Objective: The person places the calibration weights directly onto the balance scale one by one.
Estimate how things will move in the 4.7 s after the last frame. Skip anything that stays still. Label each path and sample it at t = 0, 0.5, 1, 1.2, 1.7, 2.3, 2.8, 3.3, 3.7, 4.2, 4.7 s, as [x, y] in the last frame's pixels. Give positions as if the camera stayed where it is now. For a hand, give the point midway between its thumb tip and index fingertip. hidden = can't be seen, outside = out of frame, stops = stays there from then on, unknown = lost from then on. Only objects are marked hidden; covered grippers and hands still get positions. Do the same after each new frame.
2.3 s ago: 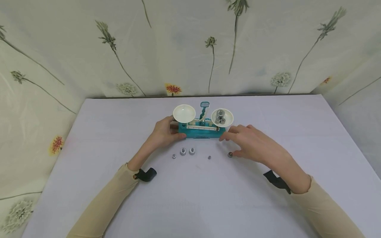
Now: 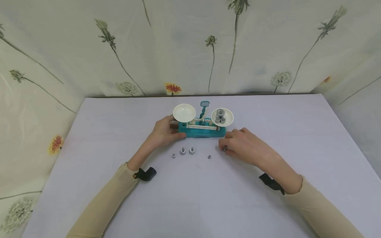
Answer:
small silver calibration weight: [225, 149] [227, 146] [226, 141] [227, 139] [228, 135] [229, 131] [229, 125] [231, 119] [229, 117] stops
right hand: [231, 151] [233, 149] [232, 144] [233, 142] [234, 138] [233, 135] [234, 129] [235, 121] [234, 118] stops

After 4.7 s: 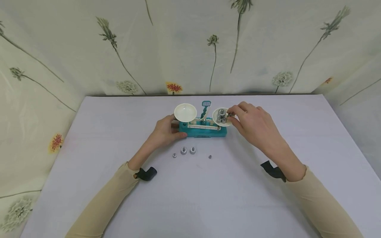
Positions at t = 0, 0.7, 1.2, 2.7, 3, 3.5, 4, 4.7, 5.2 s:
right hand: [235, 117] [235, 117] [235, 113] [229, 125] stops

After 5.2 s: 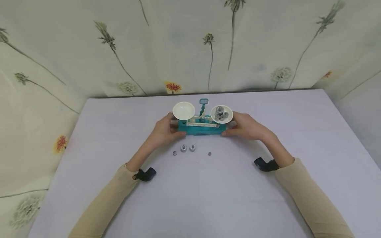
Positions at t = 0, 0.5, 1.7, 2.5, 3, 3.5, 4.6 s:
left hand: [190, 125] [187, 129] [194, 146] stops

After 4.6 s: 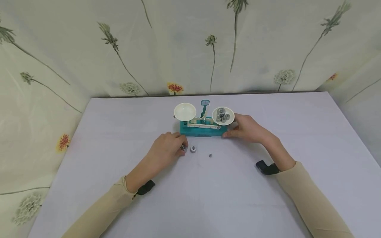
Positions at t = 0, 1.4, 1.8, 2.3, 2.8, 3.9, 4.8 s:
large silver calibration weight: [183, 148] [179, 138] [176, 133] [175, 127] [175, 122] [178, 114] [182, 107]
left hand: [193, 149] [189, 141] [187, 135] [186, 129] [187, 124] [190, 116] [193, 110]

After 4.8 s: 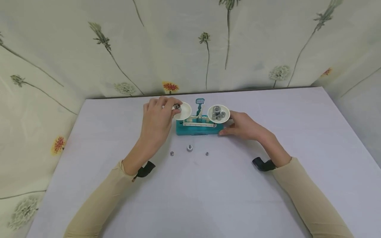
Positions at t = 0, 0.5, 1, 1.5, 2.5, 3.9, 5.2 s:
left hand: [188, 109] [188, 107] [187, 105] [188, 107] [193, 114] [199, 130] [200, 143]

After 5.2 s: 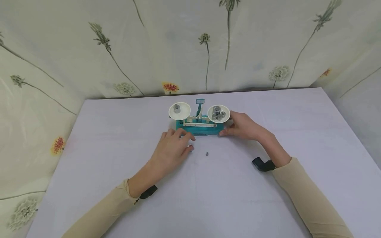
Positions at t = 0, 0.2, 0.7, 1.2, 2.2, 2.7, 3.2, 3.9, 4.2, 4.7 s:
large silver calibration weight: hidden hidden [191, 147] [191, 147] [192, 149] [191, 148] [191, 147] [190, 144] [187, 140] [185, 137]
left hand: [201, 143] [201, 144] [200, 147] [200, 148] [199, 148] [199, 148] [198, 147] [198, 142] [196, 140] [194, 137]

